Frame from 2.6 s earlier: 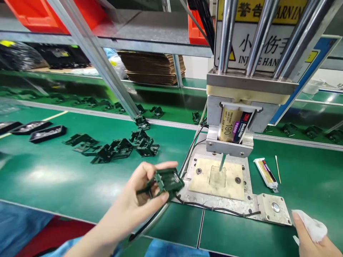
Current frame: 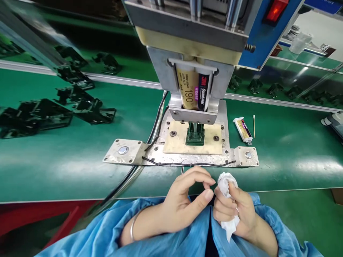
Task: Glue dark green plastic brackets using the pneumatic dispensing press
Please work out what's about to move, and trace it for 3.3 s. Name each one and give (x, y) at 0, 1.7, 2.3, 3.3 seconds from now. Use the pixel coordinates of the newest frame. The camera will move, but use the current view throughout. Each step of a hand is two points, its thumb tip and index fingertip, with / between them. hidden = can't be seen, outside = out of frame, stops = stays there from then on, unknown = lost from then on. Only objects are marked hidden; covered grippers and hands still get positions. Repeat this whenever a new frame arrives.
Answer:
white wiping cloth: (227, 200) (267, 158) (267, 159) (272, 158)
right hand: (230, 181)/(225, 199) (253, 154)/(258, 152) (255, 154)/(256, 153) (259, 155)/(261, 155)

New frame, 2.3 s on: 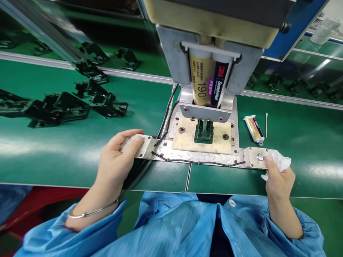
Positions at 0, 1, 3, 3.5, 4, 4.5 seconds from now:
dark green plastic bracket: (204, 131) (204, 131) (207, 200) (209, 193) (201, 174) (195, 173)
white wiping cloth: (279, 161) (286, 161) (256, 229) (216, 217) (215, 205) (214, 209)
left hand: (144, 137)/(143, 133) (145, 135)/(134, 120) (211, 240)/(201, 187) (217, 233)/(199, 187) (211, 203)/(189, 161) (210, 201)/(171, 164)
right hand: (266, 156)/(267, 155) (271, 157)/(273, 157) (241, 215)/(248, 223) (219, 218)/(220, 236) (216, 204)/(217, 222) (214, 203)/(218, 224)

